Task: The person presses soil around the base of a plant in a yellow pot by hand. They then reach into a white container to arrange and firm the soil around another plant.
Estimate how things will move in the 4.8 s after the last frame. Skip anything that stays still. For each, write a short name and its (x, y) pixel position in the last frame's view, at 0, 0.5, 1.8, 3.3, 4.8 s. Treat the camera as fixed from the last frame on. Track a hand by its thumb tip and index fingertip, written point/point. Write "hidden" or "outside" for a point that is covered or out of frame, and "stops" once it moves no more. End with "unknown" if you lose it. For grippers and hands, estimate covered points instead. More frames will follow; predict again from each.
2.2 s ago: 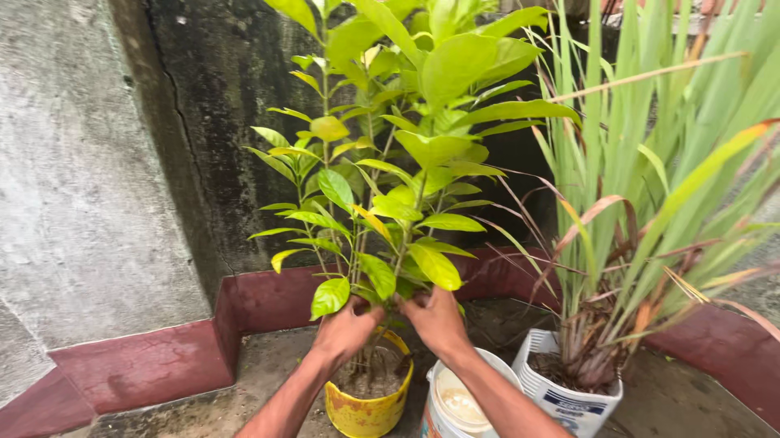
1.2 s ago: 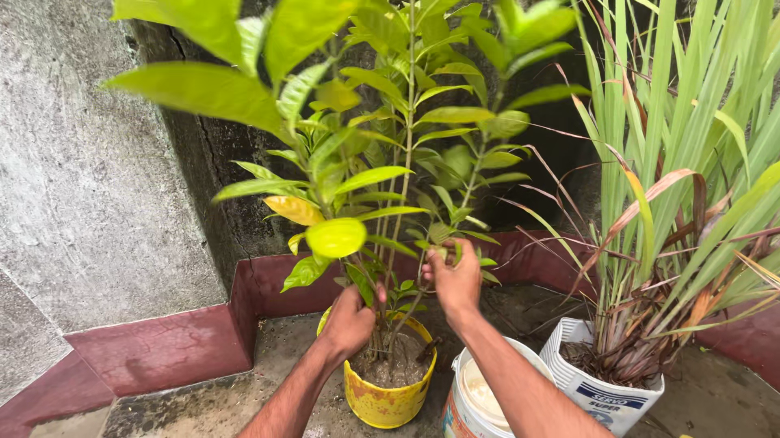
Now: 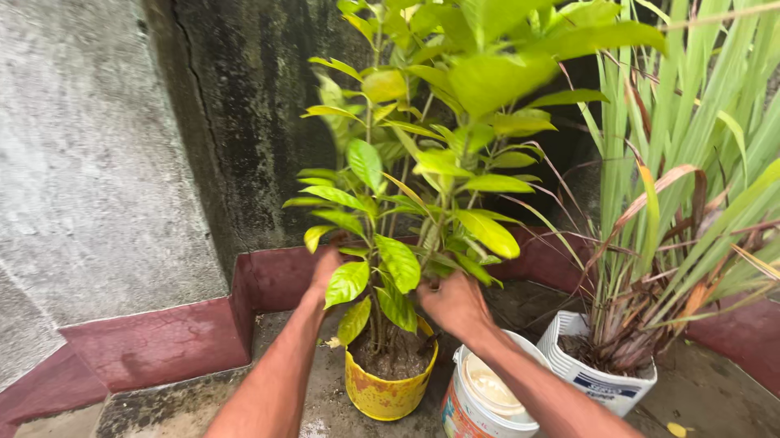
leafy green plant in a yellow pot: (402, 201) (397, 195) (403, 196) (390, 198) (390, 256)
left hand: (354, 247)/(357, 233) (327, 259)/(333, 257) (378, 282)/(385, 241) (325, 274)/(321, 272) (367, 352)/(359, 336)
right hand: (419, 284)/(429, 277) (357, 335)/(352, 321) (381, 350)/(379, 342) (408, 280)/(409, 280) (397, 342)/(399, 334)

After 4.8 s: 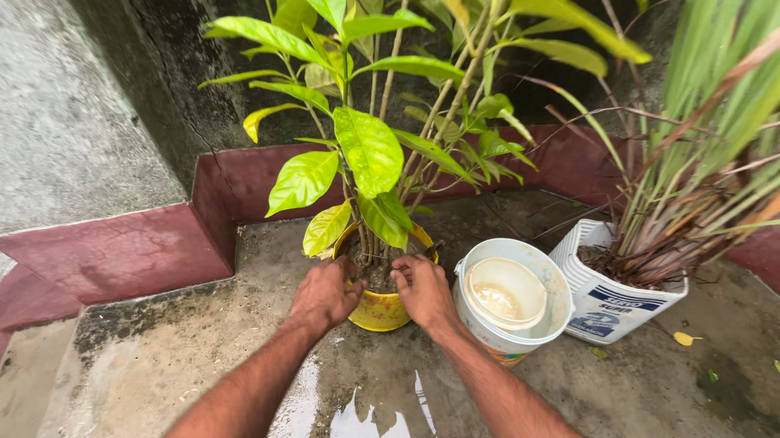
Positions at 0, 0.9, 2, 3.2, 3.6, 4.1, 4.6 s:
left hand: (363, 284)/(353, 267) (381, 268)/(362, 261) (366, 283)/(364, 269) (351, 276)/(351, 264) (356, 278)/(357, 257) (359, 277)/(360, 250) (367, 287)/(357, 244)
right hand: (396, 274)/(398, 265) (433, 269)/(429, 262) (381, 288)/(392, 296) (388, 298)/(395, 296) (394, 290)/(401, 291) (392, 287)/(395, 284) (396, 292)/(406, 294)

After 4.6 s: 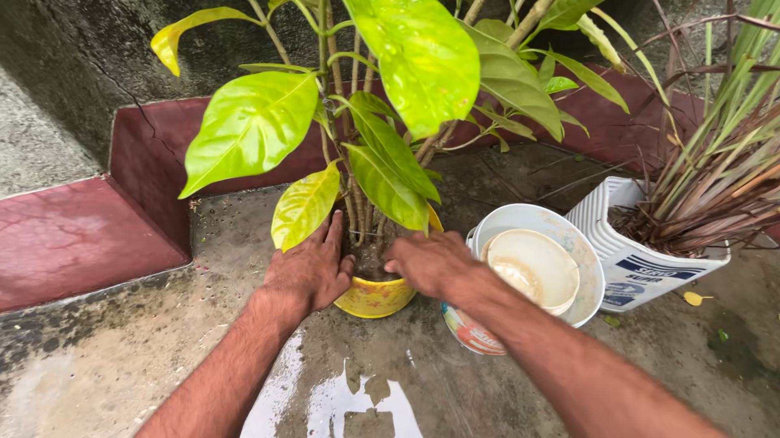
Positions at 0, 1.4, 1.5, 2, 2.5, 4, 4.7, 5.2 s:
left hand: (348, 262)/(332, 210) (352, 265)/(337, 211) (355, 263)/(337, 210) (383, 273)/(338, 209) unknown
right hand: (385, 266)/(395, 267) (418, 259)/(423, 260) (411, 265)/(416, 263) (415, 253)/(418, 250) (417, 243)/(419, 240) (423, 217)/(427, 188) (438, 210)/(433, 180) (433, 231)/(420, 199)

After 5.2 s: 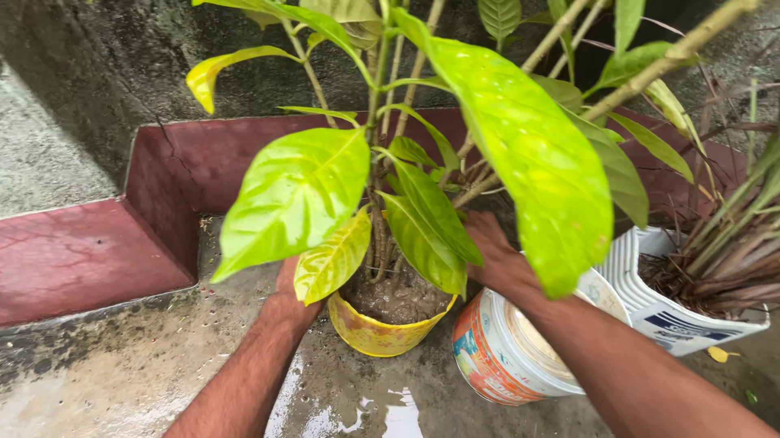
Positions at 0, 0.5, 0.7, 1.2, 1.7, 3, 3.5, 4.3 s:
left hand: (350, 249)/(347, 214) (350, 251)/(346, 216) (351, 249)/(347, 216) (346, 246)/(349, 220) (345, 247)/(347, 226) (345, 250)/(345, 228) (346, 248)/(345, 225) (333, 257)/(342, 235)
right hand: (453, 262)/(441, 228) (445, 257)/(431, 237) (456, 275)/(443, 254) (445, 279)/(445, 272) (441, 276)/(438, 260) (398, 304)/(408, 307) (413, 300)/(418, 298) (427, 279)/(429, 279)

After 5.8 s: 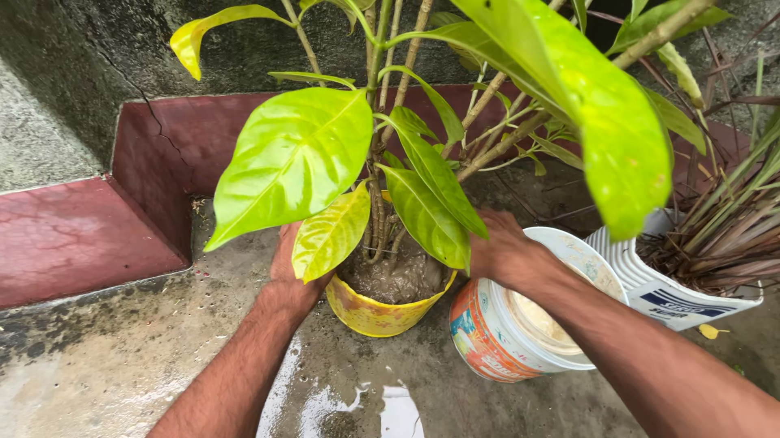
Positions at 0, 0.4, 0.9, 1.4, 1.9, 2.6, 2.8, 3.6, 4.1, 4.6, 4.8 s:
left hand: (347, 233)/(347, 205) (346, 233)/(348, 204) (340, 240)/(345, 211) (339, 243)/(344, 210) (336, 221)/(332, 192) (328, 218)/(319, 191) (328, 219)/(319, 192) (337, 228)/(326, 204) (324, 231)/(314, 221) (329, 211)/(325, 209) (316, 215)/(321, 217)
right hand: (451, 254)/(442, 239) (457, 253)/(435, 224) (443, 244)/(439, 228) (452, 246)/(445, 231) (442, 243)/(441, 223) (425, 224)/(416, 203) (425, 230)/(412, 207) (429, 268)/(423, 260) (351, 267)/(366, 243) (353, 278)/(354, 265) (361, 274)/(359, 266)

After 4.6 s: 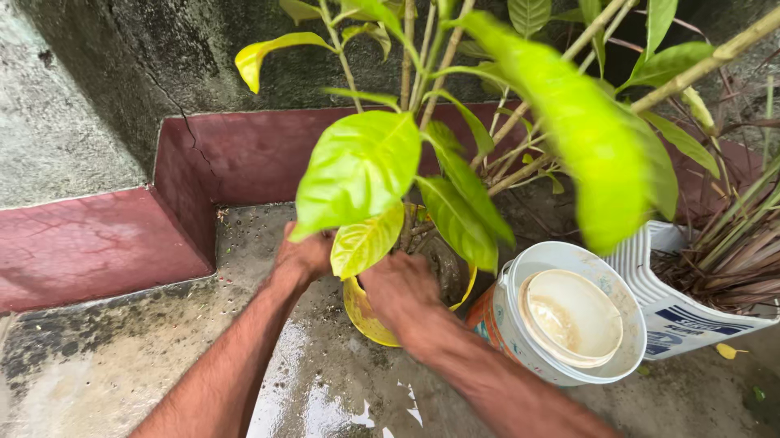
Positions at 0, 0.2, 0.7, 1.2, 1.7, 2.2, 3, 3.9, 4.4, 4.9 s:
left hand: (351, 228)/(346, 225) (338, 231)/(342, 232) (355, 234)/(344, 228) (345, 233)/(345, 228) (360, 237)/(349, 218) (355, 236)/(348, 220) (342, 232)/(334, 227) (366, 241)/(345, 208) (370, 253)/(342, 206) (387, 325)/(380, 243)
right hand: (372, 292)/(372, 280) (380, 288)/(378, 280) (391, 282)/(389, 278) (404, 294)/(394, 287) (414, 303)/(388, 284) (437, 305)/(419, 289) (401, 287)/(385, 266) (437, 215)/(428, 198) (408, 197)/(400, 183) (404, 198)/(397, 184)

